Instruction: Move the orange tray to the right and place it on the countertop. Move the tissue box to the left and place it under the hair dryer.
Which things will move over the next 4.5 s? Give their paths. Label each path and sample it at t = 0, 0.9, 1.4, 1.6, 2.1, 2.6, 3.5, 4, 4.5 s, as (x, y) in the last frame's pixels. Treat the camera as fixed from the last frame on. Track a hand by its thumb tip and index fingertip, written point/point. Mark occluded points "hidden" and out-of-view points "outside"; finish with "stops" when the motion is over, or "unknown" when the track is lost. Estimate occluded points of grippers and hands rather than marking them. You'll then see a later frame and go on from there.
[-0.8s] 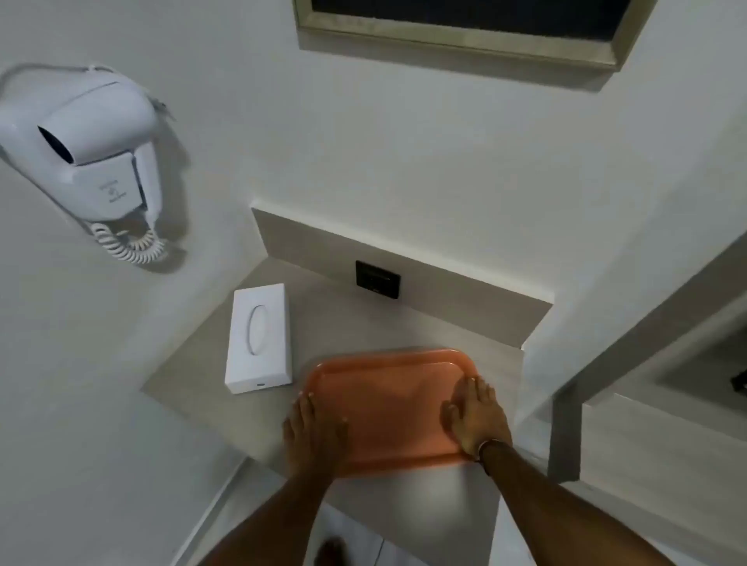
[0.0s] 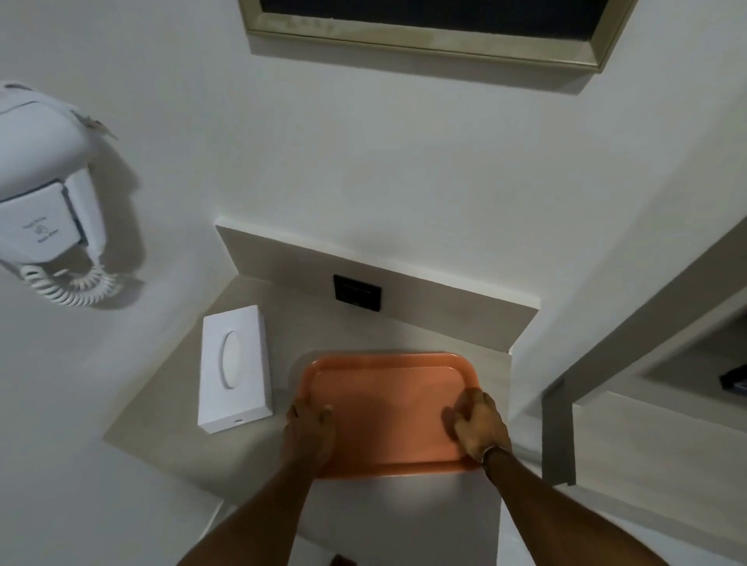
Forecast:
orange plastic tray: (391, 413) (415, 396) (415, 395) (416, 395) (420, 387) (426, 373) stops
white tissue box: (233, 366) (233, 366) (233, 366) (233, 366) (233, 366) (233, 366) (233, 366) (230, 364) (230, 325)
left hand: (327, 409)/(303, 404) (360, 364)/(336, 353) (380, 437)/(369, 398) (387, 467)/(375, 420) (395, 472)/(381, 424) (401, 451)/(386, 405) (219, 418)/(192, 384) (221, 404)/(197, 368) (221, 360)/(204, 331)
right hand: (447, 408)/(466, 396) (478, 416)/(497, 403) (426, 457)/(453, 425) (412, 480)/(437, 442) (414, 482)/(442, 443) (417, 461)/(446, 424) (249, 419)/(278, 377) (228, 397)/(248, 366) (221, 357)/(244, 330)

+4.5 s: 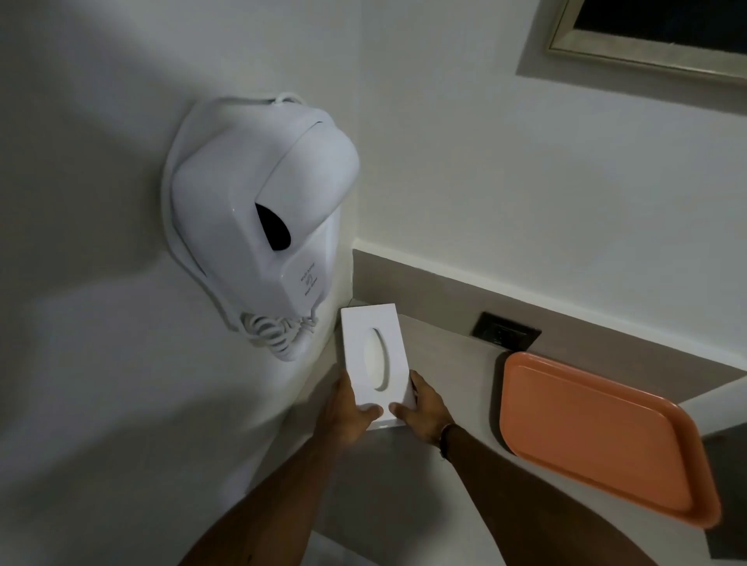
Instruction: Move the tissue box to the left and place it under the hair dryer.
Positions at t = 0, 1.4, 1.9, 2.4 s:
white tissue box: (376, 363) (368, 351) (353, 342) (354, 340)
left hand: (385, 408)/(355, 370) (374, 438)/(364, 383) (343, 421)/(332, 364) (344, 420)/(332, 364)
right hand: (387, 405)/(401, 372) (387, 435)/(380, 383) (355, 428)/(346, 376) (354, 429)/(348, 371)

